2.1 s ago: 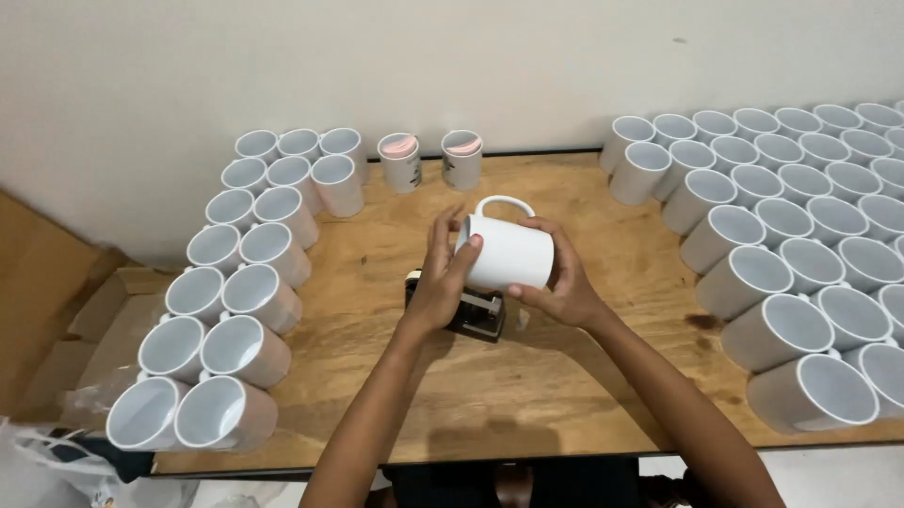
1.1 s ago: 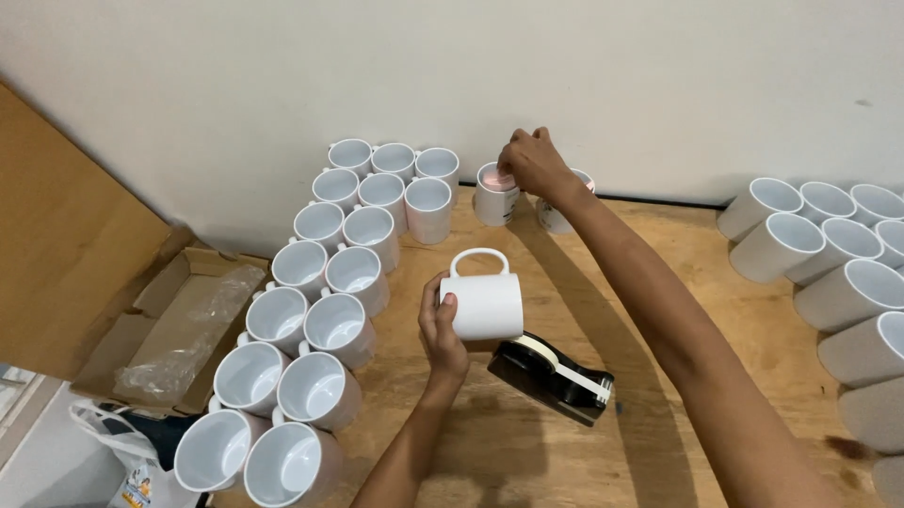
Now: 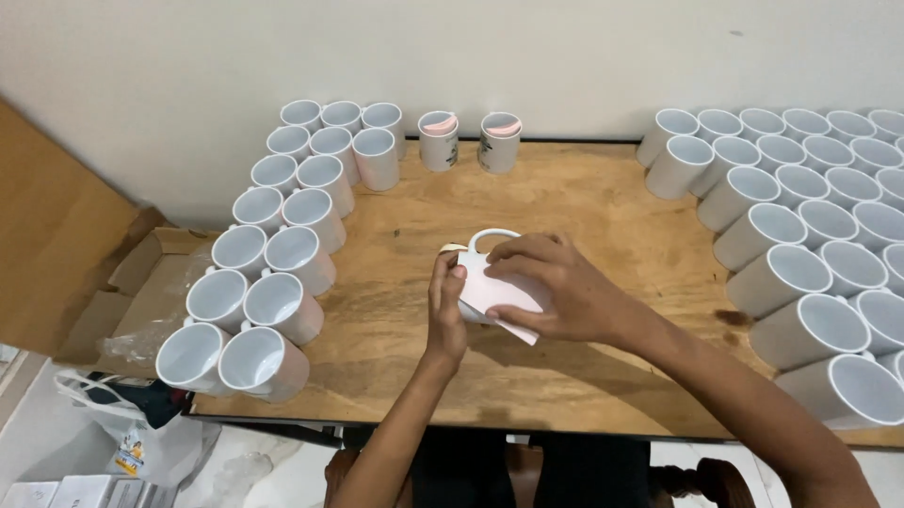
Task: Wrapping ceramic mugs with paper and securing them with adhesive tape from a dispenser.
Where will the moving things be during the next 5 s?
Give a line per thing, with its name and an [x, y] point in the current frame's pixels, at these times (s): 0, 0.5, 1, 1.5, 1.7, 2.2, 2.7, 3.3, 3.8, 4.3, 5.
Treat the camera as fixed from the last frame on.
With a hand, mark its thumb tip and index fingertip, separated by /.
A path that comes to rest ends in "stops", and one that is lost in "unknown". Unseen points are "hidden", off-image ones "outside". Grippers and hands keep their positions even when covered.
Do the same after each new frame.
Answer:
white ceramic mug: [494, 286] [534, 324] [539, 368] [543, 376] [540, 383] [539, 385] [538, 384] [540, 370] stops
pink paper sheet: [503, 299] [537, 328] [543, 378] [544, 391] [541, 398] [539, 401] [538, 398] [539, 376] [547, 363] stops
left hand: [461, 269]/[472, 257] [510, 320]/[503, 288] [521, 374]/[512, 330] [517, 392]/[512, 338] [511, 402]/[509, 342] [503, 402]/[507, 346] [502, 391]/[509, 338] [502, 368]/[508, 329] [528, 386]/[502, 309] [527, 398]/[523, 333] [526, 388]/[523, 332]
right hand: [494, 315]/[487, 279] [531, 357]/[522, 323] [538, 402]/[543, 383] [554, 411]/[562, 382] [551, 419]/[567, 387] [552, 426]/[566, 391] [553, 429]/[565, 379] [552, 414]/[566, 358] [560, 399]/[570, 335] [559, 396]/[563, 332] [561, 394]/[559, 332]

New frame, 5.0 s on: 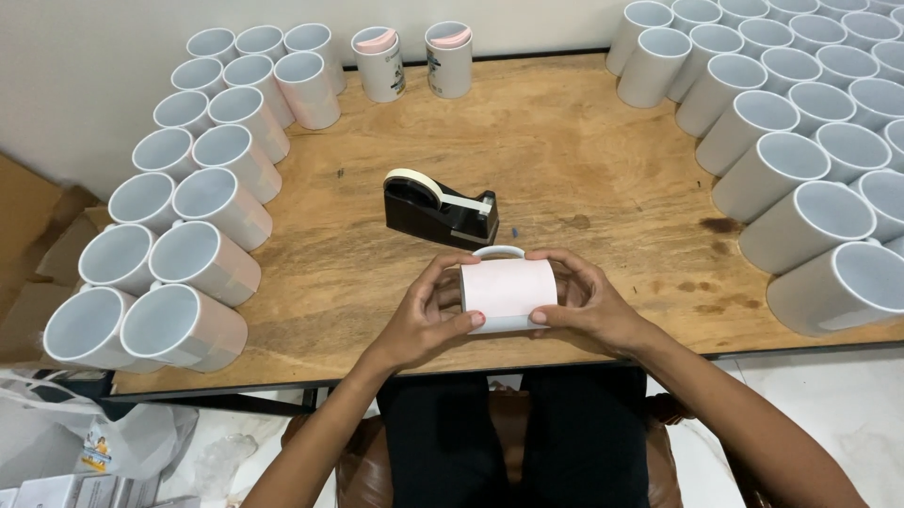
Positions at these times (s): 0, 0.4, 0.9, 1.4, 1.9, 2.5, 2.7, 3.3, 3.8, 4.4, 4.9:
white ceramic mug: [507, 295] [508, 297] [508, 298] [495, 294] [483, 290] [483, 292] [482, 292] [492, 289] stops
pink paper sheet: [508, 288] [508, 290] [509, 291] [495, 284] [484, 281] [484, 285] [483, 285] [496, 279] [503, 285] stops
small strip of adhesive tape: hidden hidden hidden hidden hidden [479, 201] [492, 213] [516, 214] [524, 308] stops
left hand: [487, 318]/[480, 257] [485, 321]/[477, 261] [483, 319]/[479, 263] [475, 310]/[468, 257] [461, 307]/[454, 255] [459, 310]/[455, 253] [457, 308]/[454, 255] [480, 308]/[458, 260] [502, 325]/[470, 268] [501, 325]/[469, 271] [501, 326]/[468, 275]
right hand: [528, 321]/[524, 254] [528, 324]/[526, 258] [527, 327]/[528, 259] [527, 305]/[509, 252] [472, 195]/[469, 202] [494, 203]/[492, 205] [504, 219]/[506, 197] [525, 209]/[547, 193] [523, 300]/[557, 315] [519, 300]/[559, 317] [534, 301]/[581, 312]

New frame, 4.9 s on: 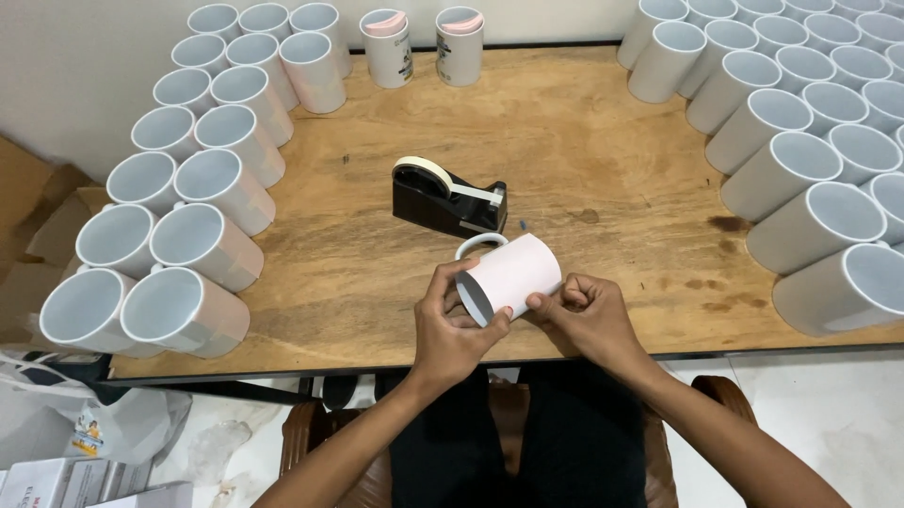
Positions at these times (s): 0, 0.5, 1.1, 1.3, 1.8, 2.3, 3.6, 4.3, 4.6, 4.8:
white ceramic mug: [508, 281] [520, 285] [527, 285] [527, 283] [521, 275] [523, 274] [523, 296] [500, 299] [497, 301] [487, 298]
pink paper sheet: [514, 275] [518, 279] [526, 279] [525, 278] [522, 270] [523, 273] [524, 301] [500, 312] [496, 312] [486, 309]
left hand: [512, 317]/[478, 265] [502, 305]/[479, 255] [509, 321]/[482, 265] [509, 318]/[481, 263] [513, 315]/[477, 263] [520, 323]/[480, 267] [493, 313]/[492, 269] [471, 275]/[476, 254] [468, 273]/[473, 254] [458, 267]/[468, 252]
right hand: [542, 293]/[590, 305] [521, 302]/[560, 240] [532, 298]/[581, 244] [547, 286]/[577, 240] [552, 291]/[574, 242] [539, 309]/[572, 240] [559, 272]/[528, 259] [537, 289]/[513, 265] [536, 290]/[513, 264] [546, 253]/[519, 237]

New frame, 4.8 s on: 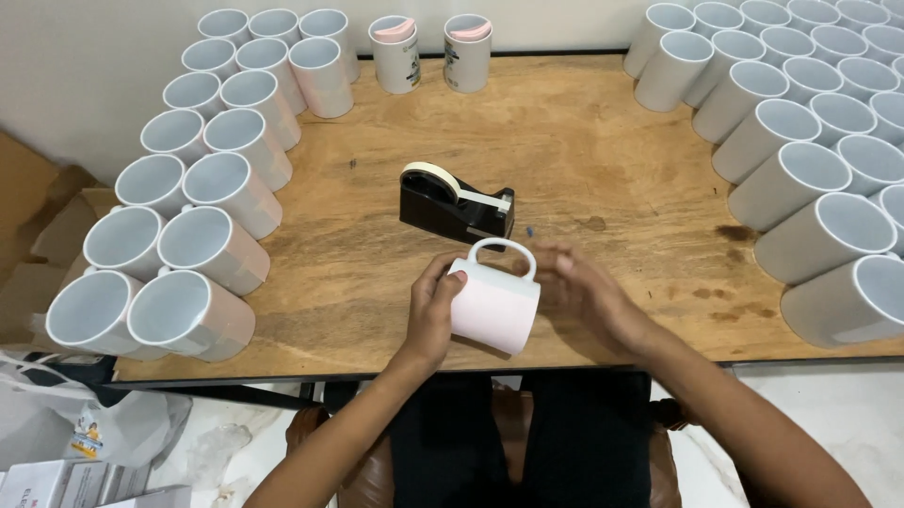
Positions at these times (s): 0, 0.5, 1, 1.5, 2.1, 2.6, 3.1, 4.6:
pink paper sheet: [492, 316] [477, 317] [473, 316] [469, 310] [484, 307] stops
small strip of adhesive tape: hidden [483, 200] [509, 204] [517, 217] [507, 286] [511, 290] [519, 291] [518, 292]
left hand: [464, 274]/[473, 258] [463, 276]/[477, 253] [464, 275]/[478, 255] [475, 266]/[495, 261] [514, 257]/[514, 274] [512, 255]/[521, 270] [512, 262]/[520, 275] [513, 269]/[528, 276]
right hand: [553, 260]/[525, 244] [488, 199]/[492, 203] [524, 210]/[523, 182] [527, 222]/[525, 193] [509, 284]/[528, 259] [506, 289]/[535, 266] [529, 298]/[562, 274] [513, 281]/[515, 256]

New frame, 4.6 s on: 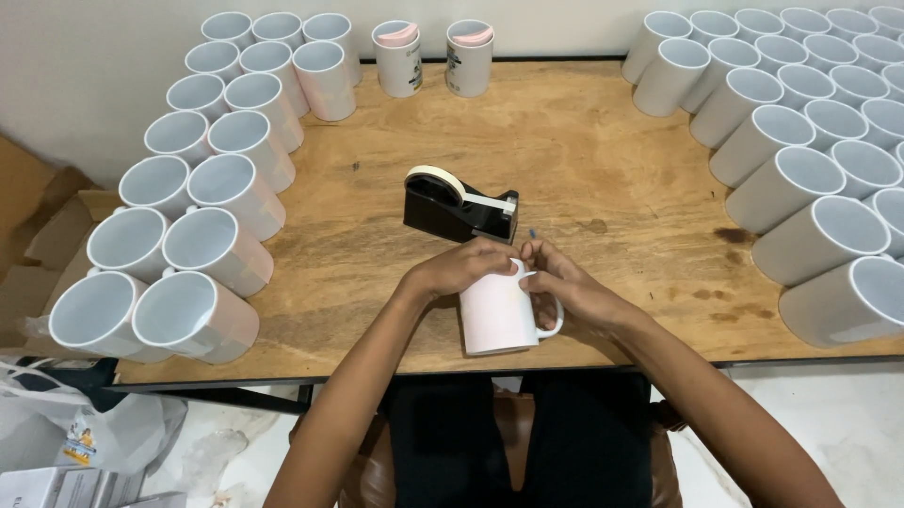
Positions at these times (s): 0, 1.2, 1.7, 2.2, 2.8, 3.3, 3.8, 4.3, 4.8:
white ceramic mug: [497, 306] [497, 306] [517, 252] [472, 277] [466, 279] [464, 281] [467, 295] [482, 287] [489, 282]
pink paper sheet: [493, 309] [492, 308] [502, 283] hidden hidden hidden hidden hidden hidden
pink paper sheet: hidden hidden hidden hidden hidden [462, 36] [486, 172] [503, 284] [500, 264]
left hand: [516, 270]/[531, 278] [513, 267]/[533, 263] [501, 242]/[512, 172] [433, 255]/[449, 223] [432, 258]/[446, 232] [429, 261]/[445, 235] [431, 263]/[456, 234] [462, 254]/[482, 227] [480, 252]/[494, 222]
right hand: [517, 282]/[518, 258] [530, 303]/[520, 253] [538, 290]/[536, 217] [512, 285]/[488, 232] [492, 48]/[471, 56] [475, 18]/[465, 27] [466, 132]/[447, 132] [486, 260]/[488, 251] [511, 273]/[490, 252]

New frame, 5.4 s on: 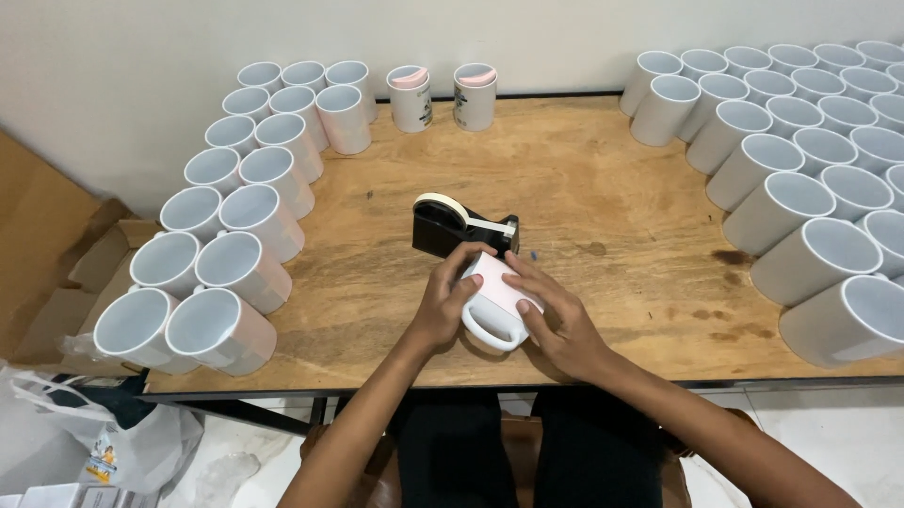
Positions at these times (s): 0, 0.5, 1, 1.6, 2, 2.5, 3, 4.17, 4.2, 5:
white ceramic mug: [501, 301] [501, 290] [520, 284] [524, 290] [527, 288] [527, 281] [527, 281] [514, 289] stops
pink paper sheet: [507, 286] [508, 272] [522, 262] [526, 266] [528, 264] [526, 263] [527, 267] [516, 275] stops
left hand: [482, 277]/[497, 252] [476, 256]/[488, 245] [495, 256]/[493, 243] [502, 261]/[496, 257] [505, 265]/[498, 255] [504, 275]/[497, 244] [502, 282]/[496, 241] [495, 283]/[487, 250] [495, 283]/[486, 250] [490, 275]/[481, 252]
right hand: [522, 301]/[501, 275] [526, 285]/[518, 263] [557, 265]/[551, 245] [553, 265]/[543, 257] [556, 264]/[545, 254] [562, 270]/[554, 241] [560, 282]/[553, 244] [567, 239]/[549, 223] [564, 230]/[550, 215] [518, 217]/[516, 225]

